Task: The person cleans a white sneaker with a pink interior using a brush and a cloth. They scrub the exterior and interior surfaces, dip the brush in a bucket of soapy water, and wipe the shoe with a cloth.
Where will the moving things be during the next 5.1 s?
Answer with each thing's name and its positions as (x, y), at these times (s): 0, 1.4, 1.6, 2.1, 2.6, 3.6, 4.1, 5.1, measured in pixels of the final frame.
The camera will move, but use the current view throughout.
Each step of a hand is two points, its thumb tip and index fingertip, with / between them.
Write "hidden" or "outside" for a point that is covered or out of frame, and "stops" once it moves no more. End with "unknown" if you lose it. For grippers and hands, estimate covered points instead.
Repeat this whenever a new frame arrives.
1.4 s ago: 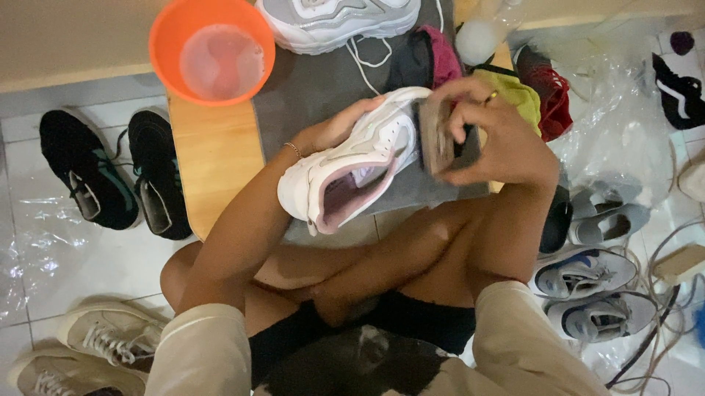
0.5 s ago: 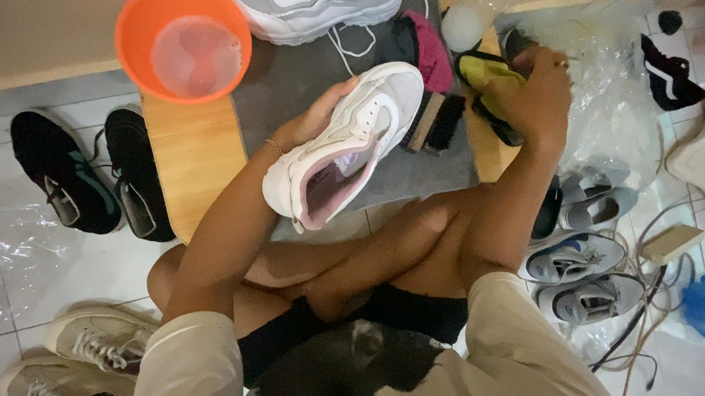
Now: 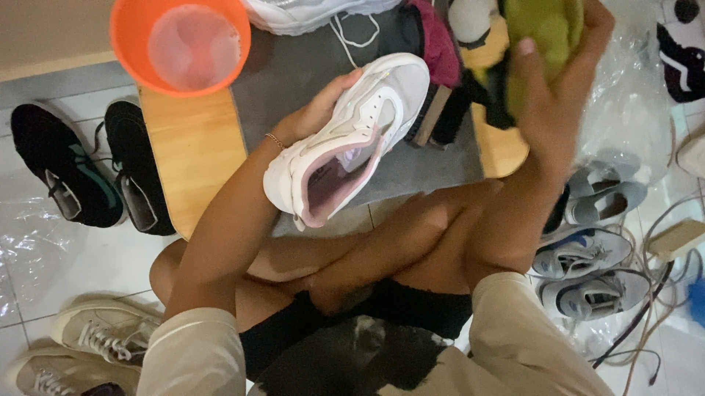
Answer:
white sneaker with pink lining: (347, 141) (341, 140) (338, 147) (344, 133) (334, 133) (340, 109) (346, 116) (345, 108)
yellow-green cloth with black trim: (535, 49) (432, 57) (396, 67) (445, 45) (407, 74) (484, 98) stops
left hand: (357, 75)/(378, 97) (350, 72)/(374, 90) (350, 72)/(376, 83) (353, 70)/(378, 79) (342, 66)/(370, 70) (313, 43)/(346, 44) (313, 60)/(338, 68) (316, 54)/(349, 73)
right hand: (519, 48)/(578, 11) (442, 52)/(457, 17) (397, 88)/(397, 39) (428, 48)/(448, 38) (398, 76)/(407, 69) (411, 116)/(416, 79) (390, 119)/(383, 93) (369, 121)/(365, 109)

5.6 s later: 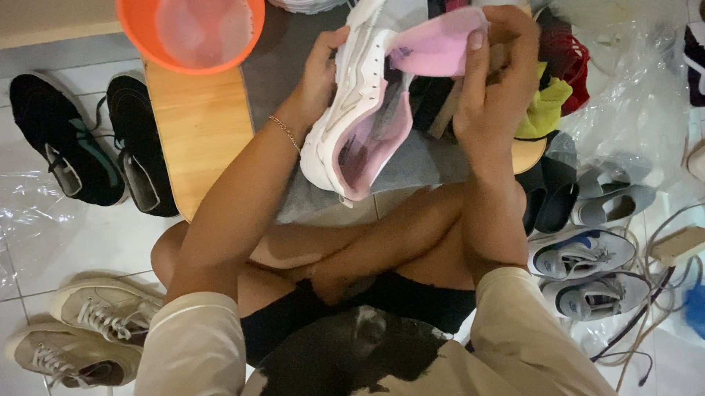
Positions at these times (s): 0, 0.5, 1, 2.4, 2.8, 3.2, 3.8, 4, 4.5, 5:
wooden brush with black bristles: hidden hidden hidden (489, 85) (476, 83) (382, 133) (405, 120) (388, 125) (384, 122) (378, 104)
left hand: (342, 32)/(375, 51) (334, 30)/(372, 45) (330, 28)/(375, 47) (331, 8)/(380, 28) (330, 11)/(366, 28) (335, 12)/(357, 33) (343, 21)/(368, 44) (343, 23)/(375, 40) (344, 21)/(378, 43) (344, 23)/(372, 48)
right hand: (483, 34)/(488, 18) (376, 125)/(397, 72) (402, 112)/(417, 29) (479, 125)/(508, 55) (484, 136)/(527, 50) (358, 161)/(386, 98) (375, 157)/(395, 81) (354, 169)/(382, 61) (367, 156)/(387, 65) (364, 143)/(387, 72)

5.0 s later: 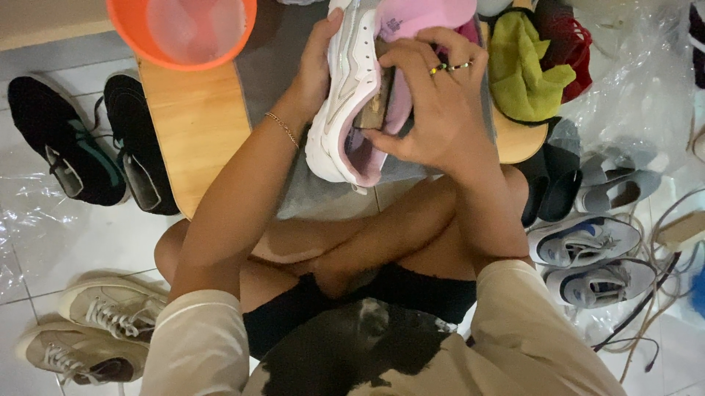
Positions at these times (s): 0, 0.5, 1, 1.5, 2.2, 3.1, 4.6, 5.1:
wooden brush with black bristles: (374, 97) (371, 108) (367, 110) (368, 110) (374, 101) (371, 110) (367, 118) (375, 103)
left hand: (338, 15)/(368, 39) (335, 15)/(378, 44) (334, 17)/(373, 43) (343, 28)/(380, 48) (332, 15)/(372, 61) (341, 13)/(383, 42) (342, 16)/(370, 43) (342, 15)/(373, 44)
right hand: (362, 137)/(382, 63) (370, 150)/(383, 81) (368, 152)/(370, 86) (364, 143)/(385, 101) (362, 144)/(363, 113) (361, 136)/(374, 81) (372, 161)/(398, 107) (375, 151)/(396, 99)

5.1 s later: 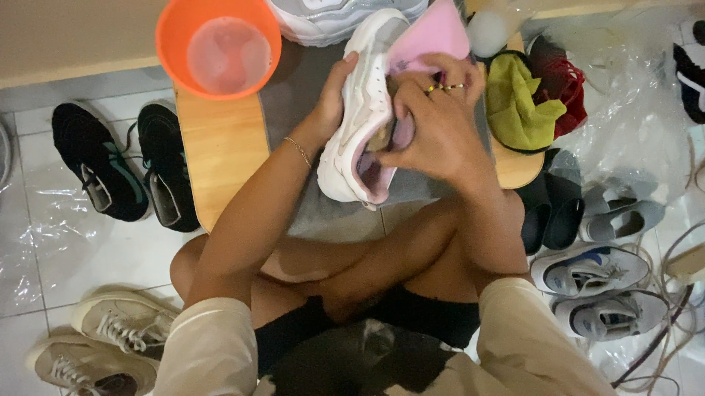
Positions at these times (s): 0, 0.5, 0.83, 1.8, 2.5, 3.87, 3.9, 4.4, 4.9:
wooden brush with black bristles: (381, 130) (378, 137) (383, 129) (377, 138) (374, 139) (507, 104) (507, 104) (471, 116) (471, 116)
left hand: (354, 56)/(380, 80) (353, 53)/(377, 76) (354, 56)/(383, 78) (353, 55)/(381, 76) (352, 55)/(378, 83) (354, 56)/(380, 79) (354, 55)/(381, 78) (347, 52)/(383, 64) (341, 57)/(369, 71)
right hand: (380, 172)/(399, 127) (373, 171)/(393, 147) (373, 167)/(401, 128) (377, 175)/(399, 120) (374, 174)/(396, 120) (494, 140)/(537, 106) (493, 142)/(531, 107) (442, 94)/(474, 57) (411, 117)/(437, 100)

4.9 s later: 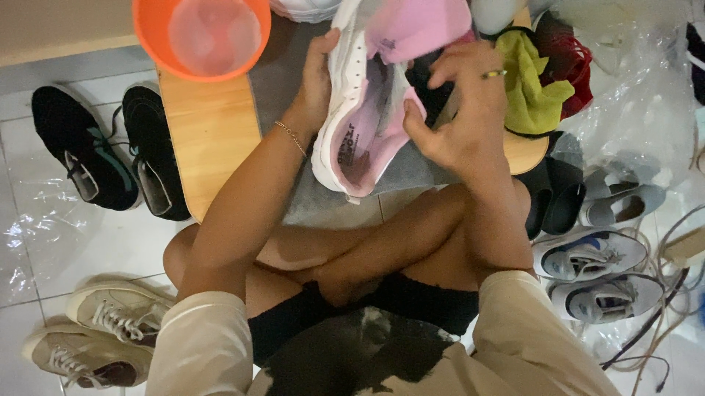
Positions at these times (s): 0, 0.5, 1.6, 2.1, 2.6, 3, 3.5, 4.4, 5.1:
white sneaker with pink lining: (363, 99) (366, 97) (370, 96) (441, 52) (408, 56) (407, 58) (408, 58) (383, 71) (407, 71)
left hand: (337, 33)/(367, 48) (341, 34)/(371, 54) (341, 40)/(376, 49) (312, 29)/(352, 8) (328, 31)/(349, 26) (354, 45)/(348, 30) (350, 57)/(357, 24) (356, 69)/(378, 25) (351, 78)/(383, 33)
right hand: (413, 99)/(441, 80) (415, 108)/(396, 87) (364, 214)/(352, 128) (481, 101)/(519, 71) (465, 89)/(471, 36) (447, 86)/(464, 25) (434, 98)/(452, 18) (382, 124)/(392, 71) (438, 107)/(406, 79)

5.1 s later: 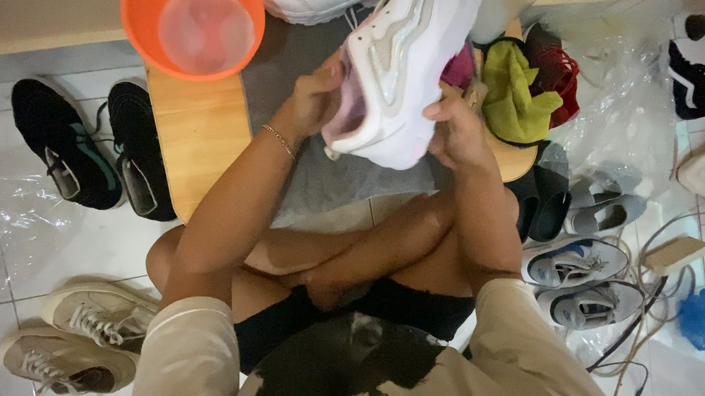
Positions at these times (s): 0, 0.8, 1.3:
white sneaker with pink lining: (399, 77) (349, 181) (362, 135)
left hand: (343, 81)/(376, 38) (345, 144)/(372, 142) (374, 126)/(372, 100)
right hand: (429, 114)/(398, 85) (441, 152)/(422, 107) (394, 134)/(385, 110)

